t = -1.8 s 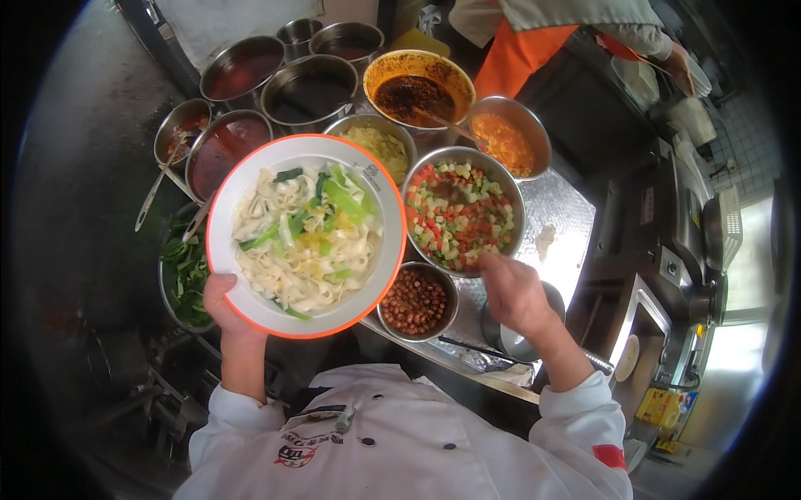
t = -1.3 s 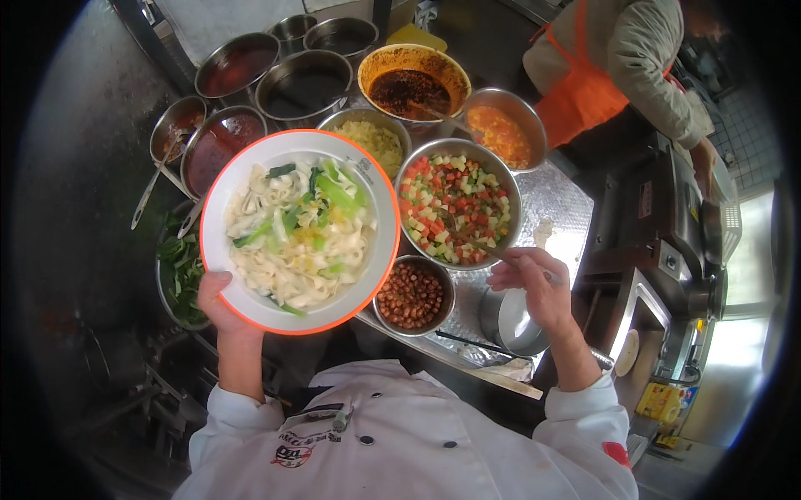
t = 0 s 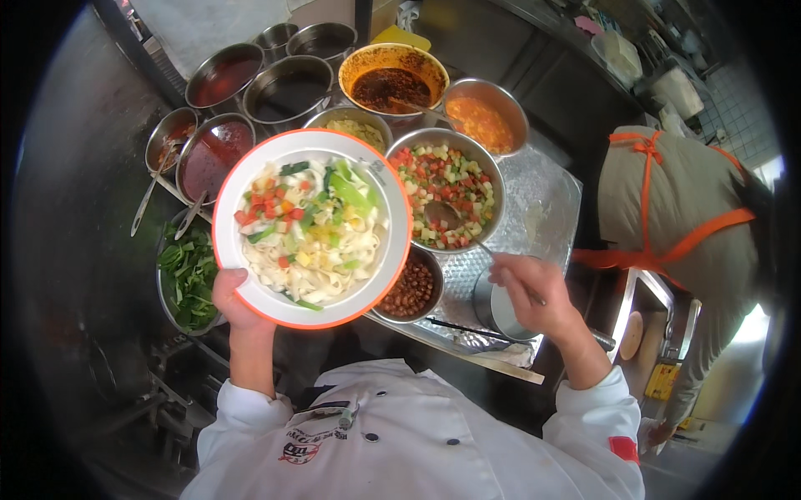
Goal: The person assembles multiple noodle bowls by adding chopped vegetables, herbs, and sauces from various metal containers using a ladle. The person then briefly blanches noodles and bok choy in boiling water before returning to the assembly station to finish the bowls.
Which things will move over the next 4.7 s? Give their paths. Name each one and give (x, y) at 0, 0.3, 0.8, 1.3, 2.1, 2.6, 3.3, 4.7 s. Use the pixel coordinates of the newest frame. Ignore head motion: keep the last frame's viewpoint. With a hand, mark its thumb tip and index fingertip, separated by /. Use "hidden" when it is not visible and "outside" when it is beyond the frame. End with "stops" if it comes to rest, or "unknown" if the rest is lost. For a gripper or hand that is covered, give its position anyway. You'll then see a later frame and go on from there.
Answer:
orange-rimmed white noodle bowl: (312, 229) (302, 233) (306, 231) (301, 201) (232, 265) (216, 289) (227, 283) (244, 279)
steel topping ladle: (482, 247) (473, 233) (515, 226) (446, 278) (491, 233) (387, 287) (379, 224) (434, 278)
left hand: (237, 274)/(256, 210) (234, 280)/(246, 224) (231, 278)/(247, 234) (279, 218)/(291, 182) (185, 335)/(190, 282) (173, 339)/(181, 299) (184, 341)/(187, 289) (187, 333)/(196, 280)
right hand: (506, 269)/(500, 255) (513, 235)/(494, 236) (543, 238)/(519, 225) (458, 361)/(456, 331) (571, 280)/(545, 259) (382, 291)/(370, 272) (441, 220)/(421, 222) (473, 300)/(458, 291)

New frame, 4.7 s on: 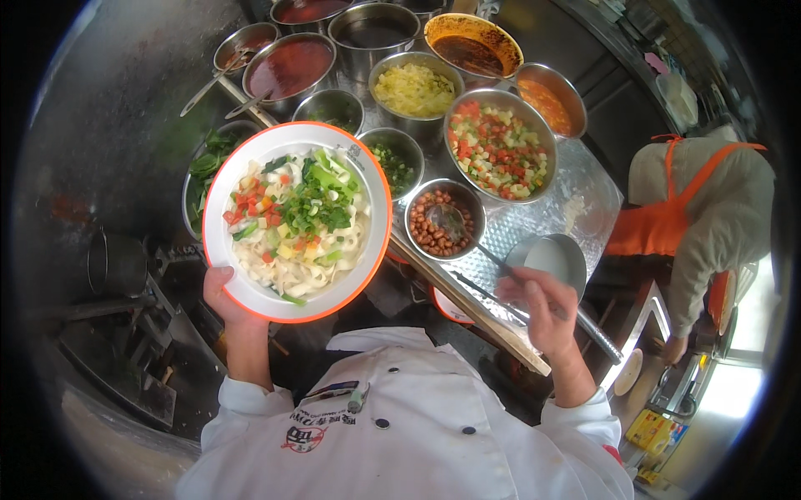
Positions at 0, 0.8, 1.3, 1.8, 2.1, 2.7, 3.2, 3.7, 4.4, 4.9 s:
orange-rimmed white noodle bowl: (297, 222) (309, 222) (294, 230) (293, 218) (296, 214) (301, 205) (301, 204) (302, 203) (289, 190) (305, 193)
steel topping ladle: (492, 257) (486, 223) (384, 132) (420, 120) (415, 128) (433, 108) (400, 164) (478, 94) (561, 209) (561, 209)
long steel meat-sauce ladle: hidden hidden hidden outside outside outside hidden hidden (447, 61) (461, 125)
left hand: (225, 272)/(241, 216) (240, 271)/(259, 214) (236, 278)/(248, 227) (240, 268)/(252, 221) (241, 264)/(254, 218) (250, 256)/(261, 207) unknown
right hand: (523, 287)/(511, 275) (555, 284)/(529, 263) (409, 159)/(387, 137) (424, 103)/(411, 113) (434, 103)/(419, 112) (479, 102)/(458, 102) (422, 269)/(405, 264) (518, 111)/(504, 102) (493, 58)/(487, 62) (475, 126)/(476, 118)

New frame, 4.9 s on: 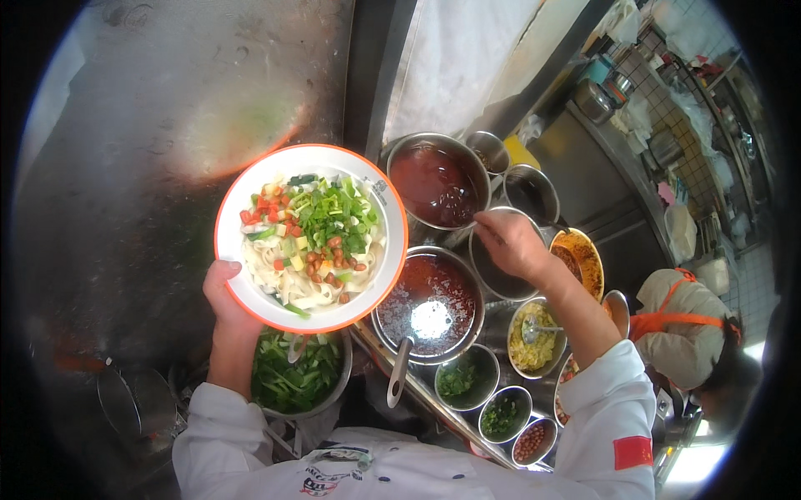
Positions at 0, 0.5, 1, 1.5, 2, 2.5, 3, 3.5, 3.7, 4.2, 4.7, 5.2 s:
orange-rimmed white noodle bowl: (312, 239) (312, 241) (313, 239) (318, 233) (323, 230) (327, 228) (329, 224) (328, 224) (329, 222) (330, 218) (328, 215) (334, 309)
long steel meat-sauce ladle: (466, 230) (483, 215) (476, 204) (474, 192) (399, 197) (396, 183) (487, 167) (466, 182) (479, 177) (426, 162) (473, 156) (543, 298)
left hand: (231, 263)/(261, 220) (229, 263)/(258, 223) (232, 261)/(263, 222) (240, 251)/(272, 212) (253, 249)/(286, 213) (257, 249)/(290, 213) (259, 247)/(291, 211) (253, 241)/(284, 205) (256, 240)/(287, 205) (259, 238)/(293, 204) (257, 240)/(290, 203) (243, 364)/(274, 301)
right hand: (477, 226)/(478, 220) (507, 199)/(495, 208) (521, 196)/(506, 199) (523, 187)/(510, 189) (479, 186)/(452, 187) (486, 199)/(464, 190) (561, 186)/(539, 181) (492, 193)/(486, 188) (526, 177)/(513, 177) (519, 187)/(493, 177) (556, 178)/(532, 171) (582, 272)/(580, 268)

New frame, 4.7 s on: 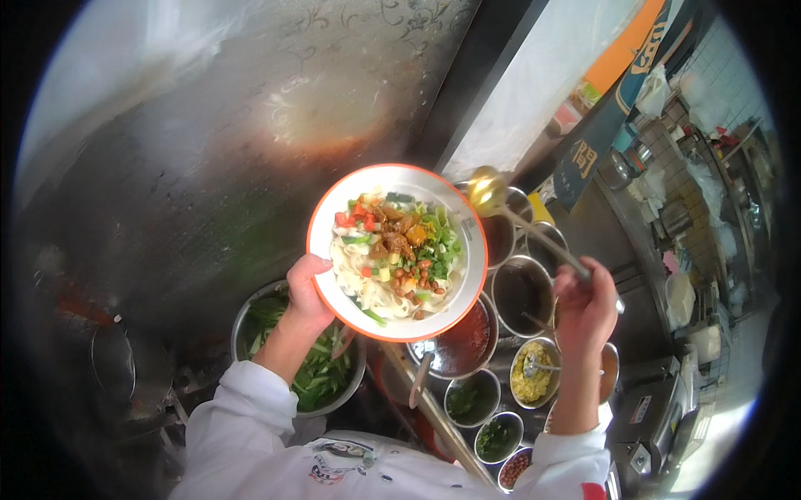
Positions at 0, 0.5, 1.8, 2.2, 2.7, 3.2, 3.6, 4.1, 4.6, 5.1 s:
orange-rimmed white noodle bowl: (397, 252) (396, 347) (455, 437) (474, 422) (495, 403) (518, 382) (541, 377) (540, 371) (541, 370) (518, 355)
long steel meat-sauce ladle: (541, 237) (567, 363) (567, 363) (567, 363) (567, 363) (567, 363) (567, 363) (567, 363) (567, 363) hidden
chili-stained ladle: hidden hidden (598, 373) (590, 384) (596, 380) (589, 365) (636, 367) (605, 389) (613, 361) (598, 356)
left hand: (321, 261)/(355, 227) (313, 396)/(338, 331) outside/(401, 436) (419, 479)/(429, 416) (456, 447)/(456, 390) (483, 411)/(481, 363) (508, 397)/(512, 349) (499, 391)/(508, 345) (500, 388)/(512, 339) (470, 386)/(474, 328)
right hand: (597, 271)/(580, 259) (583, 339)/(580, 336) (614, 357)/(607, 356) (591, 388)/(590, 381) (604, 381)/(597, 376) (619, 369)/(610, 365) (660, 382)/(652, 374) (620, 433)/(629, 425) (647, 388)/(640, 380) (635, 366)/(626, 362)

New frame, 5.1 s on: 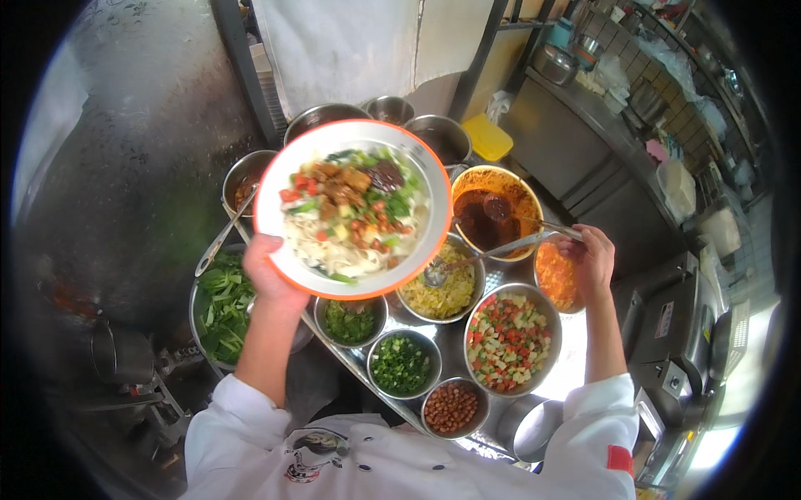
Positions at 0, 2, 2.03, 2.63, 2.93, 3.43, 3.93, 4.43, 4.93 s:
orange-rimmed white noodle bowl: (352, 209) (319, 181) (321, 181) (296, 180) (276, 197) (558, 267) (595, 354) (603, 356) (603, 356)
chili-stained ladle: (532, 221) (524, 249) stops
dark-handled sauce ladle: hidden (462, 146) (456, 144) (461, 150) (443, 195) hidden hidden hidden hidden
left hand: (273, 237)/(294, 189) (255, 201)/(279, 168) (258, 200)/(282, 168) (230, 203)/(254, 168) (189, 222)/(219, 186) (465, 249)/(491, 214) (567, 344)/(568, 335) (570, 332)/(574, 325) (617, 360)/(610, 339)
right hand: (591, 229)/(579, 227) (557, 132)/(534, 134) (554, 130)/(530, 134) (547, 200)/(526, 182) (478, 198)/(469, 199) (652, 293)/(619, 278) (613, 386)/(608, 377) (630, 405)/(619, 407) outside

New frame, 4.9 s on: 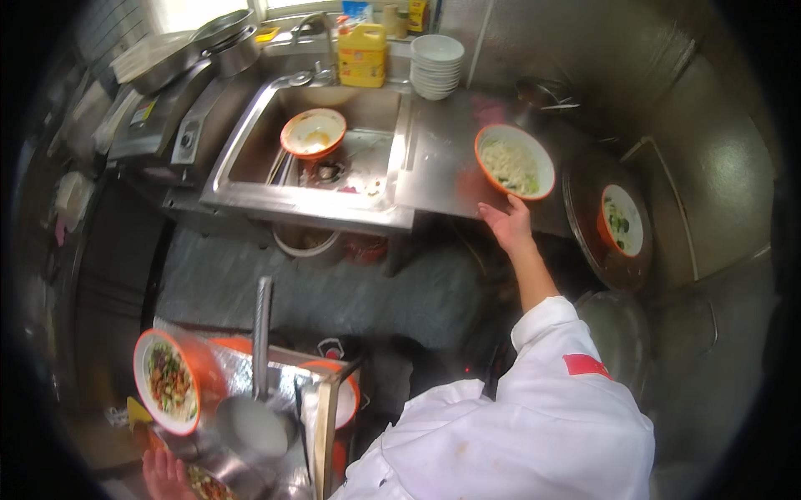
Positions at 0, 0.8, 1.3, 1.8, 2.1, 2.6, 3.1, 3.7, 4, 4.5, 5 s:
orange-rimmed white noodle bowl: (514, 162) (316, 269) (290, 431) outside outside outside outside outside outside outside outside
steel topping ladle: (194, 497) (194, 497) (194, 497) (188, 490) outside outside outside outside (211, 487) (212, 475) outside
left hand: (149, 469)/(145, 446) (269, 340)/(258, 284) outside outside outside outside outside outside outside outside outside
right hand: (508, 194)/(495, 199) (401, 270)/(371, 254) outside/(175, 494) (139, 449)/(135, 437) (169, 496)/(176, 496) (180, 496)/(187, 496) outside outside (219, 468)/(210, 480) (184, 439)/(195, 443) (141, 463)/(154, 470)

